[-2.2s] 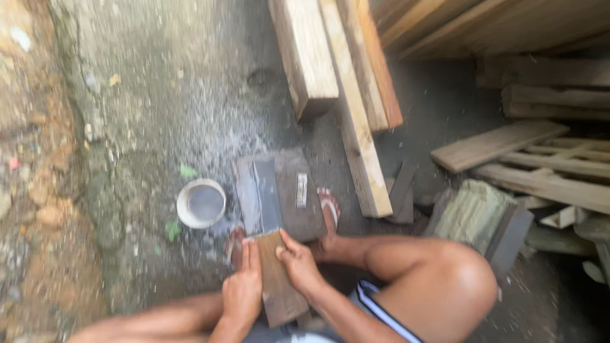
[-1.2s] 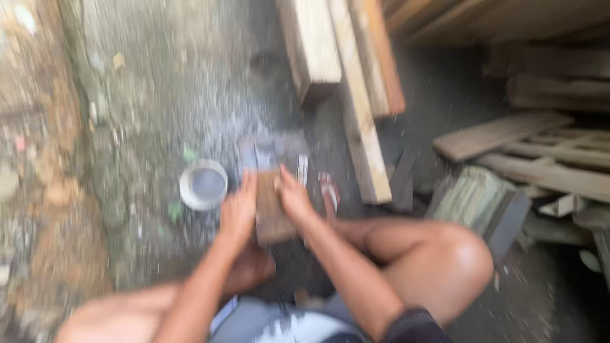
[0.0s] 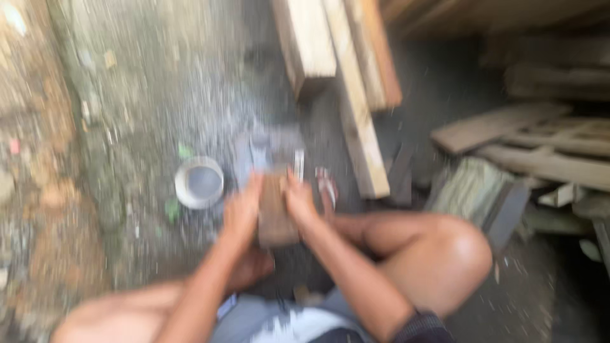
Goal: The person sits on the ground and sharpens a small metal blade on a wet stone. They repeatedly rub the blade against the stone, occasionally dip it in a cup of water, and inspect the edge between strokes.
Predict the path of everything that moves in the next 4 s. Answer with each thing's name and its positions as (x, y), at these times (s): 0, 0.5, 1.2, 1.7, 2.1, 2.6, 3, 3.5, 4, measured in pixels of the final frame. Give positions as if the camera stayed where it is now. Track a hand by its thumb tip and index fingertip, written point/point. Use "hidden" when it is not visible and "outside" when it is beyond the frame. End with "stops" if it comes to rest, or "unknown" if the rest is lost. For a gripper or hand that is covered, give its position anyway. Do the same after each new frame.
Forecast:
wooden holder block: (275, 209) (283, 241) (281, 239) (278, 234) (274, 243) (292, 247) (292, 259) (295, 246) (276, 226)
small slotted metal blade: (278, 192) (276, 198) (277, 197) (272, 191) (265, 200) (284, 195) (279, 206) (277, 204) (267, 183)
left hand: (259, 199)/(262, 202) (254, 224)/(259, 190) (254, 233)/(259, 196) (251, 212)/(257, 179) (246, 222)/(249, 191) (255, 235)/(258, 208) (204, 205)/(211, 198) (210, 173)/(209, 178) (247, 180)/(256, 184)
right hand: (288, 209)/(290, 194) (283, 204)/(287, 190) (288, 209)/(291, 195) (279, 187)/(284, 173) (274, 194)/(275, 176) (304, 231)/(310, 202) (298, 238)/(304, 207) (294, 225)/(294, 203) (278, 205)/(279, 185)

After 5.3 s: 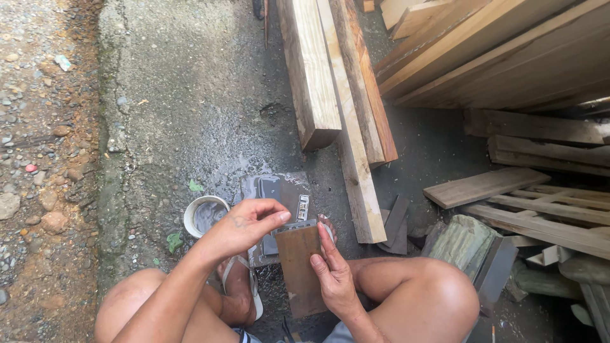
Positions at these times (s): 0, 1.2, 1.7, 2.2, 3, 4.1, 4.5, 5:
wooden holder block: (302, 271) (304, 229) (304, 230) (305, 236) (363, 196) (375, 205) stops
small slotted metal blade: (297, 226) (315, 244) (312, 244) (310, 243) hidden (290, 242) (293, 239) (276, 242)
left hand: (285, 218)/(288, 222) (301, 249)/(305, 234) (303, 249)/(304, 234) (300, 251)/(298, 232) (247, 191)/(246, 188) (276, 223)/(282, 219) (253, 204)/(256, 208) (251, 204)/(252, 209)
right hand: (313, 258)/(320, 227) (311, 238)/(318, 230) (306, 240)/(313, 231) (314, 246)/(317, 234) (372, 178)/(375, 171) (302, 244)/(292, 243) (297, 247)/(298, 241) (281, 250)/(285, 231)

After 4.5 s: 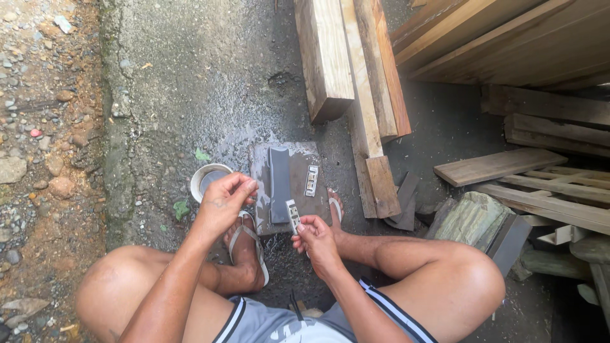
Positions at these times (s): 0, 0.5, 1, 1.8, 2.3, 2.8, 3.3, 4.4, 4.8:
small slotted metal blade: (294, 216) (276, 220) (269, 191) (276, 208) (279, 223) (274, 190) (281, 223) (309, 257) (303, 252)
left hand: (253, 180)/(257, 184) (253, 178)/(253, 184) (250, 179)/(249, 179) (250, 176)/(251, 179) (250, 177)/(252, 181) (251, 175)/(253, 179) (255, 177)/(255, 181) (277, 218)/(279, 199) (294, 236)/(290, 234)
right hand: (299, 224)/(299, 219) (281, 228)/(286, 209) (275, 216)/(269, 199) (281, 228)/(274, 209) (284, 233)/(276, 215) (283, 222)/(274, 201) (287, 238)/(278, 217) (317, 274)/(299, 250) (312, 267)/(291, 250)

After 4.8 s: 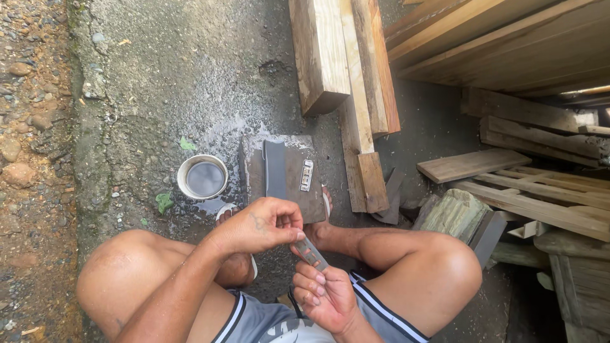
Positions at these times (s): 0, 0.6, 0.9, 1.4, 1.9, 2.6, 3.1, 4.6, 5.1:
small slotted metal blade: (310, 252) (313, 238) (320, 228) (322, 233) (320, 235) hidden hidden (319, 242) (317, 237)
left hand: (302, 237)/(297, 234) (299, 221)/(295, 223) (299, 216)/(298, 217) (301, 238)/(308, 220) (299, 244)/(309, 221) (157, 143)/(167, 144) (180, 136)/(188, 136) (261, 199)/(254, 166) (302, 227)/(309, 209)
right hand: (317, 267)/(295, 250) (331, 242)/(315, 238) (330, 240)/(316, 225) (329, 244)/(324, 230) (330, 245)/(322, 232) (180, 185)/(182, 180) (176, 188)/(178, 184) (327, 226)/(313, 212) (321, 229)/(302, 220)

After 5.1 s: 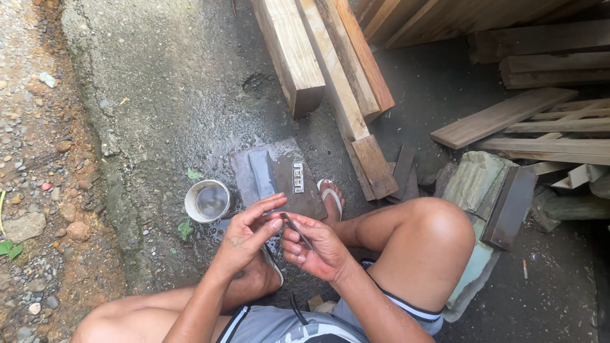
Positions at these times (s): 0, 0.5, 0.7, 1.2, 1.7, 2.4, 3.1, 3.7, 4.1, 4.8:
small slotted metal blade: (296, 231) (286, 235) (284, 237) (285, 239) (280, 239) (281, 241) (279, 241) (284, 246) (287, 248) (282, 248)
left hand: (277, 224)/(284, 205) (270, 229)/(273, 224) (267, 229)/(271, 224) (268, 230)/(271, 224) (267, 231)/(269, 225) (281, 241)/(273, 222) (284, 235)/(275, 221) (285, 237)/(278, 222) (286, 239)/(279, 225) (281, 236)/(280, 235)
right hand: (297, 222)/(278, 217) (292, 228)/(275, 228) (290, 233)/(272, 231) (289, 234)/(273, 231) (288, 235)/(273, 229) (287, 235)/(267, 235) (284, 236)/(265, 237) (283, 236)/(266, 237) (283, 237)/(266, 239) (281, 242)/(267, 245)

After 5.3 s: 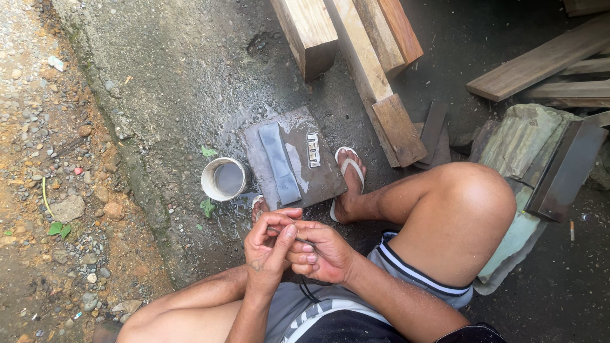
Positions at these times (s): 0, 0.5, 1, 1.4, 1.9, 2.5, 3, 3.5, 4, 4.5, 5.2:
small slotted metal blade: (299, 240) (298, 240) (289, 228) (289, 231) (289, 225) (291, 228) (291, 227) (298, 228) (296, 227) (295, 225) (296, 238)
left hand: (292, 228)/(291, 224) (294, 236)/(292, 222) (254, 231)/(258, 216) (287, 231)/(284, 241) (284, 228)/(281, 238) (282, 234)/(284, 236) (284, 233)/(287, 237) (285, 232)/(289, 235) (284, 229)/(287, 234) (285, 232)/(288, 232) (289, 257)/(291, 247)
right hand: (294, 229)/(277, 232) (296, 228)/(277, 228) (302, 227)/(289, 212) (299, 227)/(287, 213) (297, 222)/(285, 209) (298, 222)/(282, 217) (298, 222)/(283, 221) (300, 222)/(284, 220) (298, 219)/(283, 222) (297, 218)/(282, 219) (294, 232)/(280, 237)

